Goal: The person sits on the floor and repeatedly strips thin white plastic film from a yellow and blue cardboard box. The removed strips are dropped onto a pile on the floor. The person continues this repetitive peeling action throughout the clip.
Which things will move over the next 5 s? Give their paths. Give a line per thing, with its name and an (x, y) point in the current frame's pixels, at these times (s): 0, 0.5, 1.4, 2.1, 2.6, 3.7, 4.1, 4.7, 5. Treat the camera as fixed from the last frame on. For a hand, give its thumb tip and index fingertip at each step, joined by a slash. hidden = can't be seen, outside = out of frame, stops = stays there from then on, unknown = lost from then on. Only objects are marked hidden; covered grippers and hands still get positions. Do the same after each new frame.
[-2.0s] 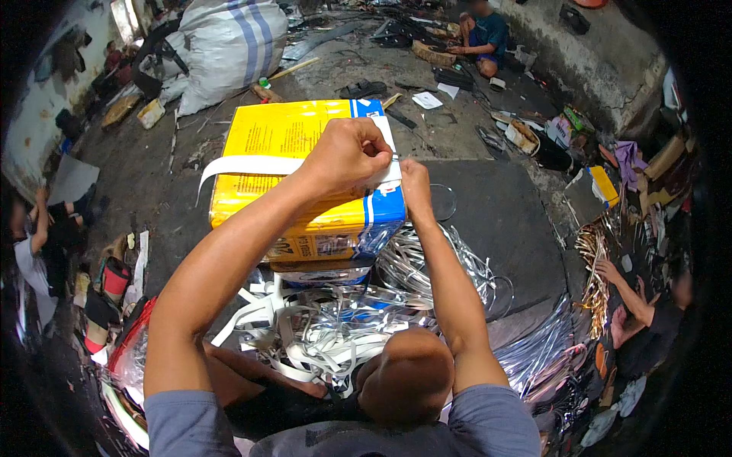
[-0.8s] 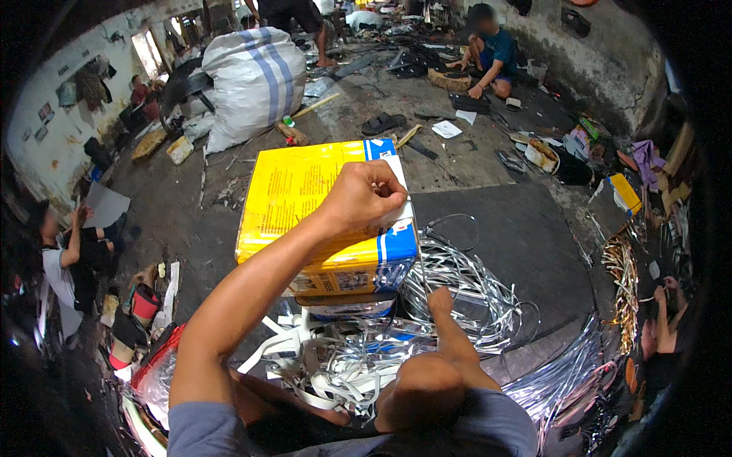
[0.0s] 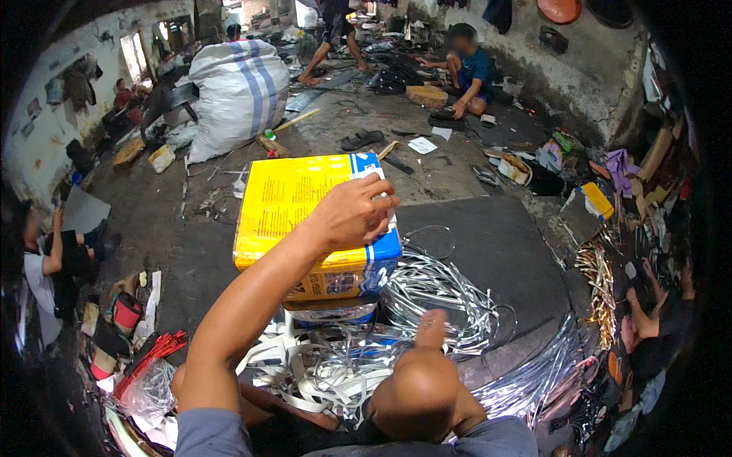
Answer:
white and silver plastic strip: hidden (355, 350) (362, 331) (268, 212) (275, 210) (278, 211) (282, 212) (283, 216) (289, 214)
left hand: (382, 218)/(396, 202) (348, 365)/(358, 345) (352, 343)/(348, 349) (185, 217)/(179, 213) (368, 203)/(365, 192) (371, 206)/(368, 208) (376, 201)/(373, 200) (386, 203)/(383, 203) (383, 202)/(379, 201)
right hand: (430, 314)/(439, 309) (376, 375)/(376, 371) (386, 319)/(388, 317) (370, 195)/(373, 189) (378, 202)/(380, 191) (386, 202)/(391, 194) (398, 189)/(399, 205) (431, 197)/(422, 219) (391, 167)/(397, 175)

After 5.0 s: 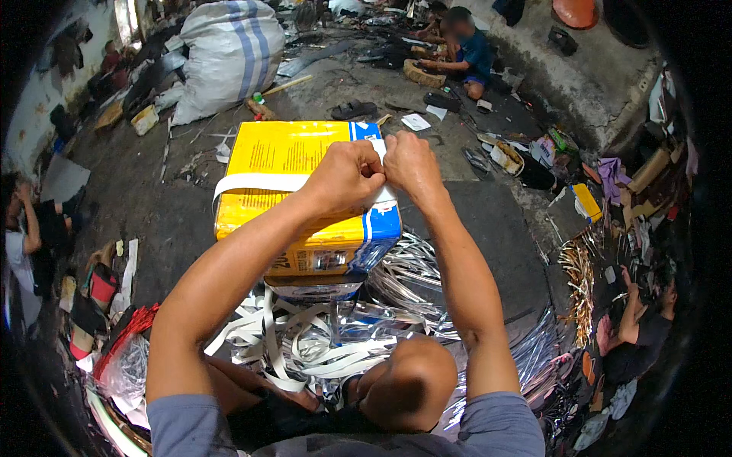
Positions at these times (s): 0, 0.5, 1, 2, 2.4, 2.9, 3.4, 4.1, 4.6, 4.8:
white and silver plastic strip: (277, 182) (271, 186) (376, 197) (387, 239) hidden hidden hidden hidden hidden hidden
white and silver plastic strip: hidden hidden hidden hidden hidden hidden (334, 301) (262, 182) (257, 178) (254, 178)
left hand: (382, 176)/(378, 175) (382, 176)/(380, 172) (382, 178)/(380, 177) (379, 197)/(391, 185) (382, 197)/(396, 181) (361, 332)/(365, 316) (323, 322)/(319, 300) (172, 188)/(178, 153) (363, 181)/(362, 157) (368, 179)/(361, 171)
right hand: (391, 140)/(396, 149) (384, 184)/(384, 191) (381, 237)/(379, 239) (395, 278)/(401, 279) (454, 289)/(452, 295) (348, 362)/(350, 359) (386, 294)/(393, 277) (365, 170)/(353, 159) (376, 177)/(372, 163) (379, 181)/(380, 167)

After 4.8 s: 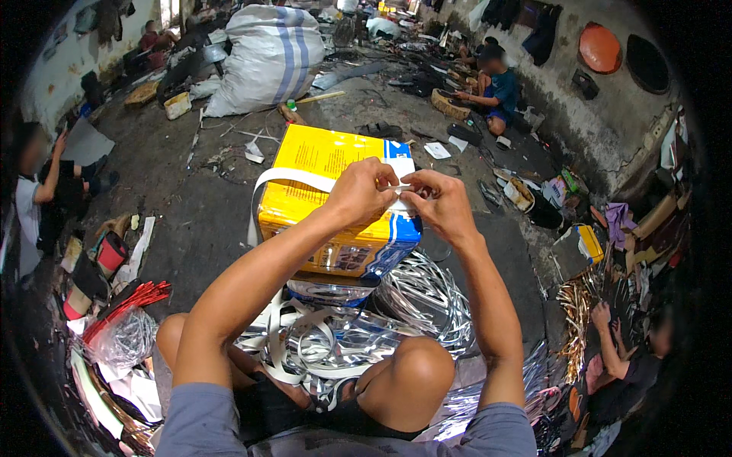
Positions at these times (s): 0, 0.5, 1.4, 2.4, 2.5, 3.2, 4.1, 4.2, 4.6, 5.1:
white and silver plastic strip: (295, 175) (297, 176) (304, 177) (308, 185) (308, 182) (399, 212) (404, 256) (401, 266) hidden hidden
left hand: (396, 192)/(391, 185) (394, 197)/(396, 188) (397, 197)/(394, 193) (412, 196)/(407, 197) (412, 195)/(408, 196) (409, 192)/(405, 190) (402, 205)/(419, 198) (401, 207)/(422, 199) (392, 288)/(398, 280) (346, 355)/(333, 353)
right hand: (406, 195)/(408, 183) (413, 201)/(412, 193) (412, 193)/(419, 191) (428, 177)/(420, 195) (428, 170)/(420, 191) (390, 259)/(387, 262) (397, 298)/(400, 300) (407, 302)/(408, 304) (435, 307)/(434, 311) (417, 301)/(414, 301)

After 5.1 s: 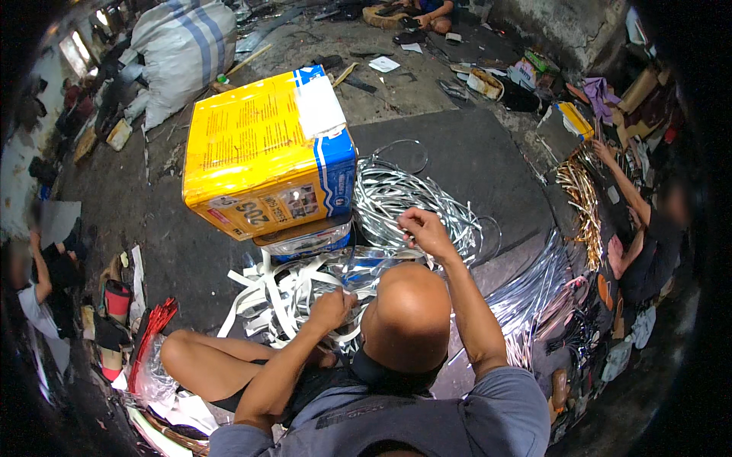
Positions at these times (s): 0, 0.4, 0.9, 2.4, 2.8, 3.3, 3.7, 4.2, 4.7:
white and silver plastic strip: (349, 280) (314, 250) (231, 145) (225, 139) (222, 140) (233, 142) (234, 141) (300, 137) (367, 172)
left hand: (352, 300)/(340, 301) (330, 265)/(320, 266) (151, 180)/(153, 188) (328, 116)/(325, 115) (327, 114)/(325, 113) (341, 109)/(336, 109) (340, 109)/(336, 107) (339, 110)/(336, 109) (339, 114)/(337, 113)
right hand: (401, 222)/(399, 223) (335, 271)/(307, 227) (332, 119)/(335, 120) (345, 112)/(347, 108) (342, 106)/(350, 106) (354, 102)/(357, 114) (344, 80)/(350, 92) (367, 180)/(368, 184) (389, 217)/(393, 217)

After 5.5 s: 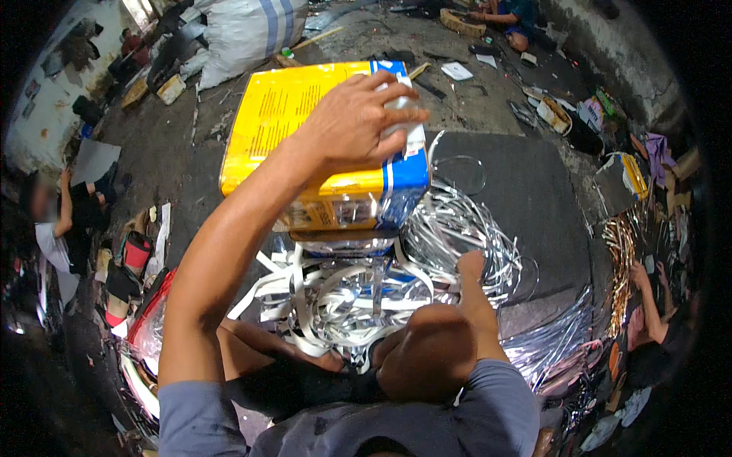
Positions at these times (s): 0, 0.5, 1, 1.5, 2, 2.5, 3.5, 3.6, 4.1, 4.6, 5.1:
white and silver plastic strip: hidden (379, 282) (389, 279) (280, 246) (291, 269) (273, 128) (274, 125) (272, 124) (278, 124) stops
left hand: (403, 131)/(428, 114) (380, 314)/(392, 304) (370, 297)/(384, 280) (260, 280)/(245, 232) (245, 234)/(231, 214) (193, 135)/(186, 138) (393, 125)/(390, 119) (394, 123)/(391, 119) (391, 121)/(389, 119) (409, 120)/(406, 119) (417, 120)/(412, 118)
right hand: (468, 248)/(471, 252) (465, 261)/(464, 265) (409, 303)/(396, 263) (322, 272)/(315, 229) (295, 312)/(281, 205) (387, 123)/(394, 124) (409, 128)/(409, 116) (410, 127)/(411, 116) (409, 114)/(418, 116) (426, 112)/(431, 129) (427, 78)/(433, 102)

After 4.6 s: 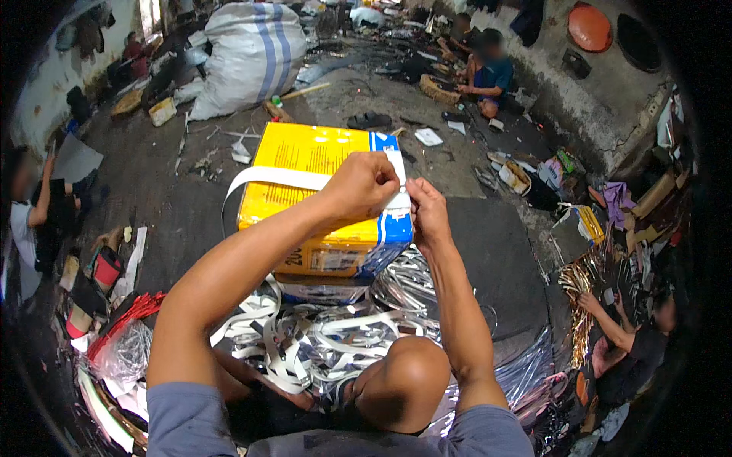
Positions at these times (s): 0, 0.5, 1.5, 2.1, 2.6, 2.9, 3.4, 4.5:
white and silver plastic strip: (284, 176) (286, 174) (398, 225) (409, 256) hidden hidden hidden hidden
white and silver plastic strip: hidden hidden hidden hidden hidden hidden (367, 338) (280, 172)
left hand: (394, 185)/(392, 184) (400, 185)/(396, 184) (397, 186)/(395, 186) (395, 198)/(411, 190) (412, 250)/(421, 240) (339, 319)/(338, 316) (373, 341)/(377, 335) (384, 181)/(383, 171)
right hand: (407, 179)/(410, 193) (411, 150)/(412, 170) (388, 280)/(390, 285) (408, 291)/(414, 290) (510, 307)/(506, 310) (524, 302)/(520, 301) (377, 339)/(376, 313) (395, 181)/(400, 169)

